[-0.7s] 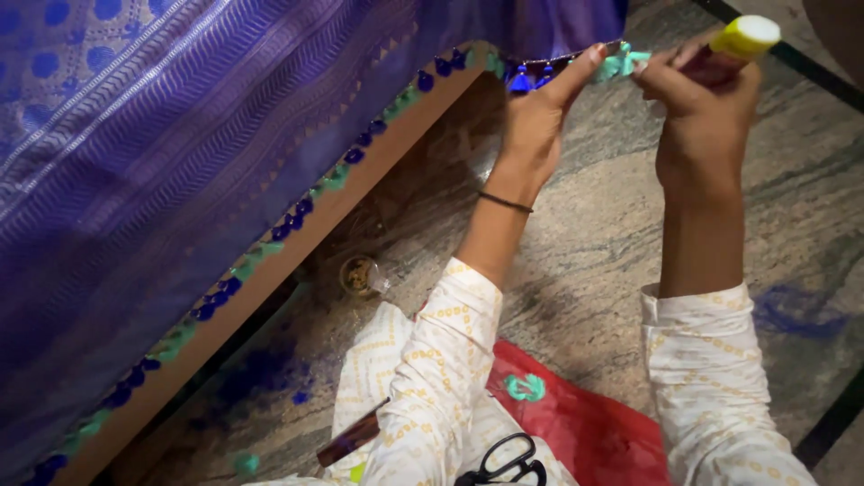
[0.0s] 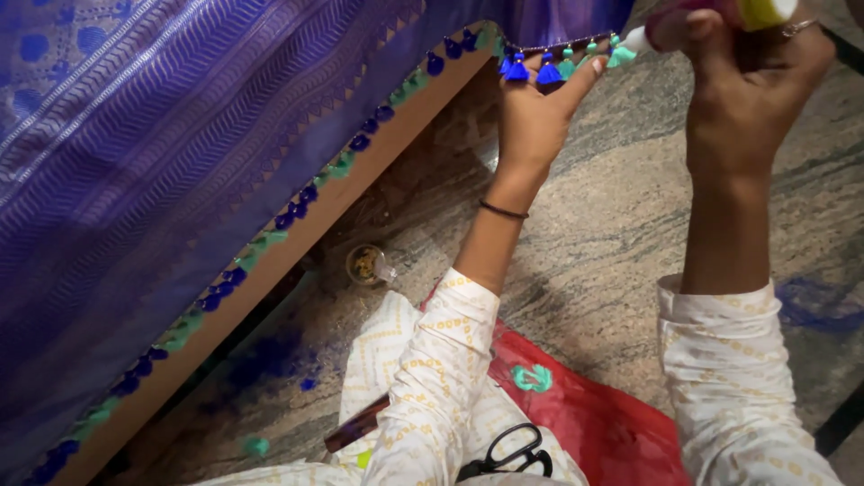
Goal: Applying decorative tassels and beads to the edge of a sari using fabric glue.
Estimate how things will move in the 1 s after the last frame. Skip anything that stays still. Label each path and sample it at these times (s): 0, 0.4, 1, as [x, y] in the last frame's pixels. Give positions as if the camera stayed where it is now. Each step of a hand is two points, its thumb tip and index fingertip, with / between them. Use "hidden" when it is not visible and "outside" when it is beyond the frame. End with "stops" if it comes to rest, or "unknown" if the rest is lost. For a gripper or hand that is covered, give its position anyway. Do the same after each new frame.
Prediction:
fabric glue bottle with yellow end: [715, 16] [701, 16] [695, 16]
right hand: [701, 21]/[717, 15] [681, 13]/[688, 21] [683, 11]/[701, 12]

